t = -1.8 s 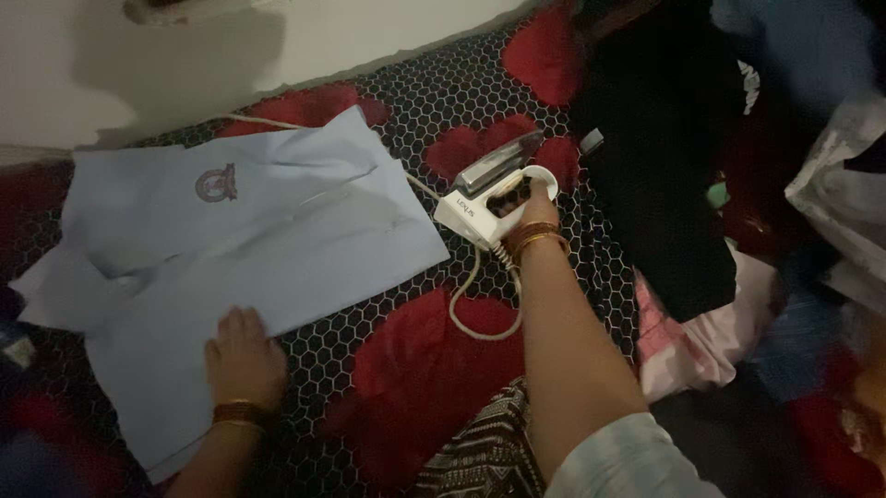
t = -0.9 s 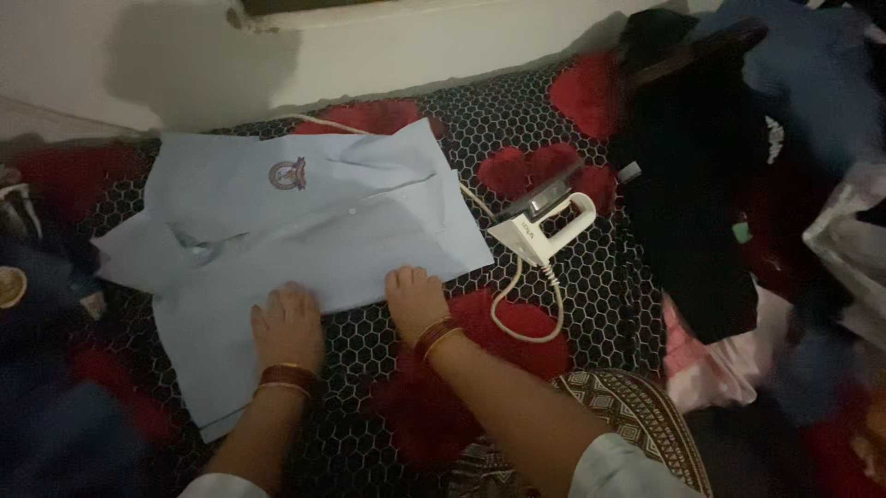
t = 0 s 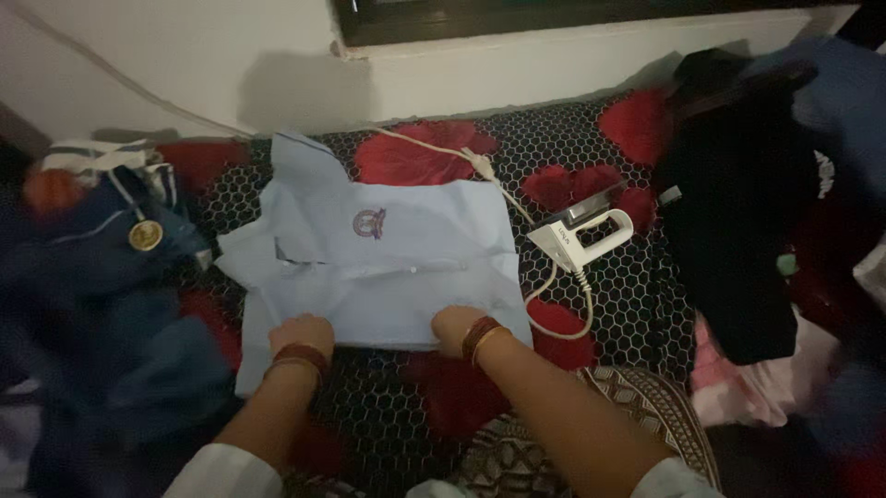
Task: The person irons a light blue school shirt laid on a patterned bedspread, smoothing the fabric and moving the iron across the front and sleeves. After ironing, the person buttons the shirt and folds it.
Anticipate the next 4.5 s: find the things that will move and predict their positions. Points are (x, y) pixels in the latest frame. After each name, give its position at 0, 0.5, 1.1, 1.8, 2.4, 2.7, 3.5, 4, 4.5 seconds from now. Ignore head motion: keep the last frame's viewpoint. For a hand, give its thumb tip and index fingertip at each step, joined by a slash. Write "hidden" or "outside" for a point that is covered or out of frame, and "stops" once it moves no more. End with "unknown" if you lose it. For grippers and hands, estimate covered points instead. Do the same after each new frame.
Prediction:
light blue school shirt: (371, 266) (377, 288) (371, 292) stops
left hand: (317, 344)/(315, 344) (359, 365)/(347, 357) (431, 318)/(437, 318) (440, 308)/(455, 316) (432, 302)/(454, 313) (452, 311)/(460, 317) (448, 310)/(455, 320) (447, 306)/(456, 314) (447, 301)/(456, 310)
right hand: (449, 343)/(452, 340) (457, 350)/(453, 334) (468, 286)/(462, 271) (467, 296)/(461, 292) (472, 314)/(478, 314) (464, 315)/(474, 317) (452, 295)/(456, 289) (460, 280)/(460, 279) (461, 286)/(458, 286)

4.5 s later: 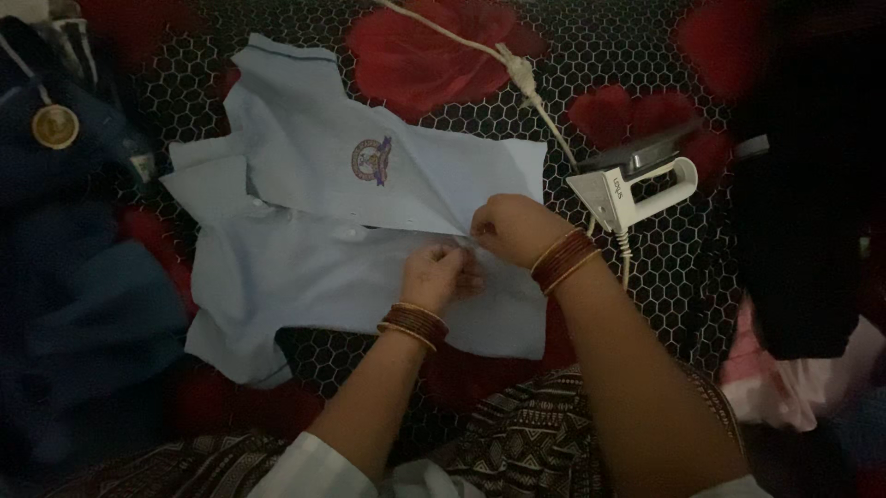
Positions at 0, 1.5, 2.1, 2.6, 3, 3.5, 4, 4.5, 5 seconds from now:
left hand: (461, 250)/(470, 262) (458, 248)/(464, 251) (452, 241)/(465, 253) (454, 241)/(455, 254) (446, 245)/(452, 251) (452, 240)/(456, 248) (454, 241)/(457, 244) (450, 246)/(461, 250) (389, 234)/(397, 231)
right hand: (483, 236)/(479, 234) (472, 242)/(471, 239) (468, 247)/(467, 239) (466, 245)/(469, 242) (465, 243)/(466, 240) (469, 227)/(465, 230) (469, 233)/(467, 227) (476, 240)/(468, 230) (410, 239)/(413, 228)

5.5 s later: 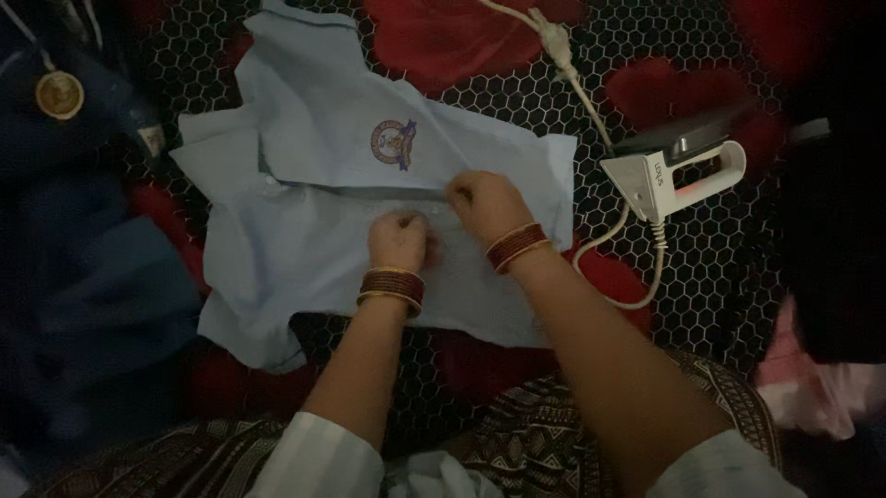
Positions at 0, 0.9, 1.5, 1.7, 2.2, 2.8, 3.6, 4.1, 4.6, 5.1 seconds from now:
light blue school shirt: (374, 202) (378, 201) (390, 211) (391, 213) (389, 214) (386, 213) (383, 212) stops
left hand: (420, 217)/(428, 221) (432, 209)/(427, 226) (423, 215)/(428, 220) (424, 216)/(427, 224) (422, 215)/(427, 223) (421, 215)/(428, 220) (416, 216)/(428, 224) (416, 212)/(420, 221) (411, 222)/(415, 219) (365, 216)/(373, 214)
right hand: (455, 195)/(452, 193) (449, 196)/(446, 189) (452, 211)/(449, 201) (450, 214)/(446, 203) (452, 208)/(445, 203) (446, 211)/(441, 204) (438, 221)/(433, 206) (438, 218)/(428, 205) (442, 211)/(437, 204) (397, 229)/(395, 208)

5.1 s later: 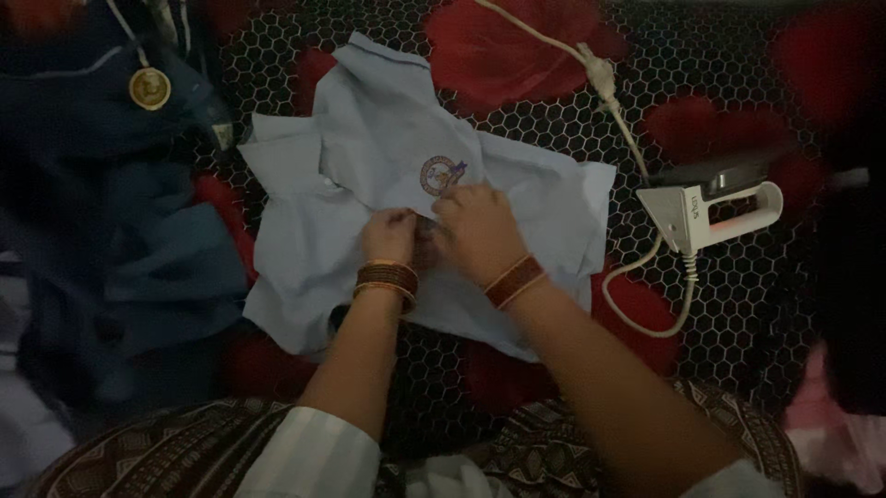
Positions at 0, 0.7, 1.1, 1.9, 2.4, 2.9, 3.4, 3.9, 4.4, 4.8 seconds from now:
light blue school shirt: (422, 212) (414, 213) (415, 209) (432, 221) (437, 226) (429, 226) stops
left hand: (409, 216)/(415, 215) (404, 218)/(392, 222) (403, 226)/(396, 232) (399, 201)/(397, 215) (398, 210)/(404, 222) (400, 212)/(404, 226) (401, 214)/(404, 215) (398, 202)/(402, 222) (399, 205)/(398, 221) (403, 209)/(399, 219)
right hand: (440, 228)/(439, 209) (423, 192)/(426, 188) (426, 192)/(424, 188) (431, 195)/(426, 187) (425, 214)/(422, 205) (425, 212)/(422, 212) (421, 212)/(415, 205) (415, 214)/(408, 197) stops

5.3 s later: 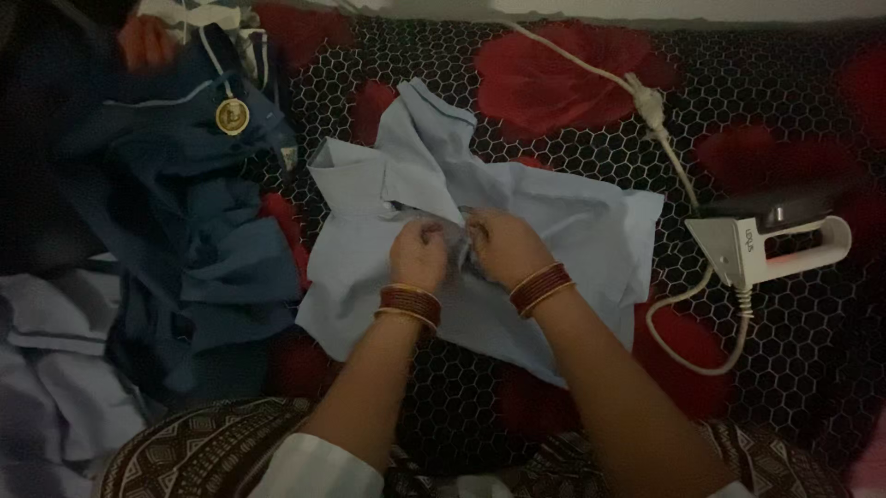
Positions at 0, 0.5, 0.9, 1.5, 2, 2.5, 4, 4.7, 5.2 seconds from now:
light blue school shirt: (468, 239) (456, 243) (450, 240) (454, 235) (454, 236) (448, 241) (486, 279) (487, 282) (492, 276)
left hand: (436, 228)/(435, 220) (426, 236)/(423, 237) (398, 226)/(397, 232) (404, 225)/(403, 230) (405, 198)/(400, 210) (399, 188)/(405, 204) (394, 176)/(397, 180) (407, 194)/(410, 205) (411, 198)/(417, 204)
right hand: (476, 227)/(470, 219) (431, 224)/(431, 218) (410, 203)/(413, 198) (416, 202)/(423, 193) (409, 162)/(414, 147) (429, 198)/(433, 194) (398, 190)/(405, 176) (424, 192)/(418, 203) (436, 203)/(436, 197)

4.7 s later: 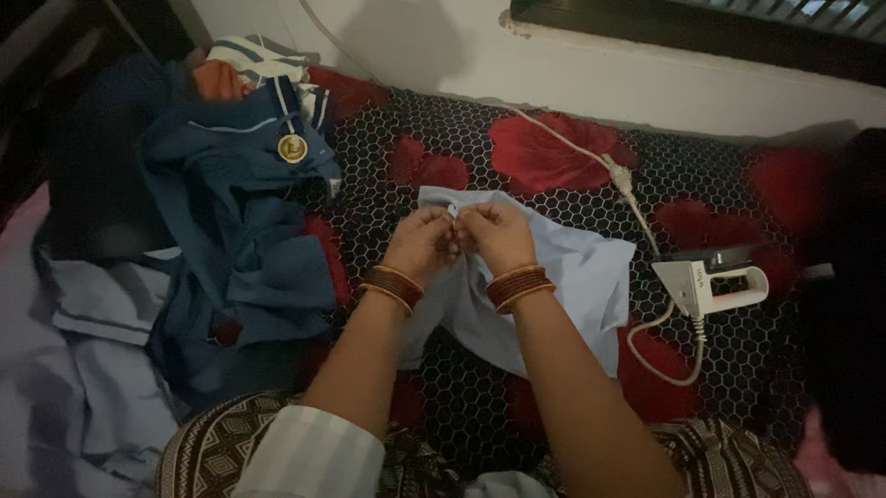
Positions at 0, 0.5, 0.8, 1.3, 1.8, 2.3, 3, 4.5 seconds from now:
left hand: (449, 215)/(451, 222) (451, 218)/(455, 223) (453, 219)/(458, 223) (453, 224)/(462, 227) (449, 221)/(451, 235) (459, 223)/(462, 233) (395, 242)/(383, 252) (426, 220)/(430, 199)
right hand: (464, 213)/(457, 222) (469, 224)/(467, 221) (470, 224)/(468, 216) (468, 225)/(469, 212) (465, 230)/(462, 218) (475, 224)/(467, 214) (488, 251)/(487, 247) (478, 179)/(505, 188)

